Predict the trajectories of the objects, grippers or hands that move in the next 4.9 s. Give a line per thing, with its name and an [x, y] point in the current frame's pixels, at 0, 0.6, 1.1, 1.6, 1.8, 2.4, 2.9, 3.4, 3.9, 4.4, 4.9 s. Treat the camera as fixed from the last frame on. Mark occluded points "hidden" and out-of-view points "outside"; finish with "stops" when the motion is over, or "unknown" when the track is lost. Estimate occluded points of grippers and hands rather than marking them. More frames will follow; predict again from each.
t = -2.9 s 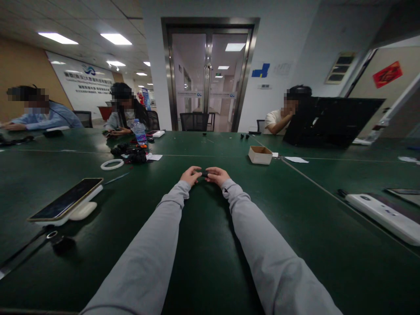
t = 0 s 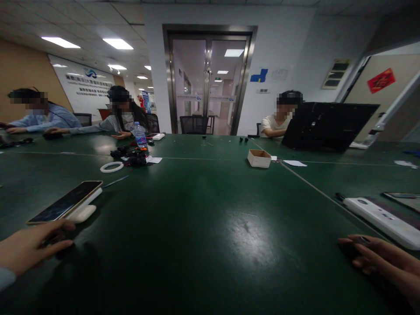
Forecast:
small black cylindrical lens with silver ring: hidden [136, 201] [197, 168] [202, 173] stops

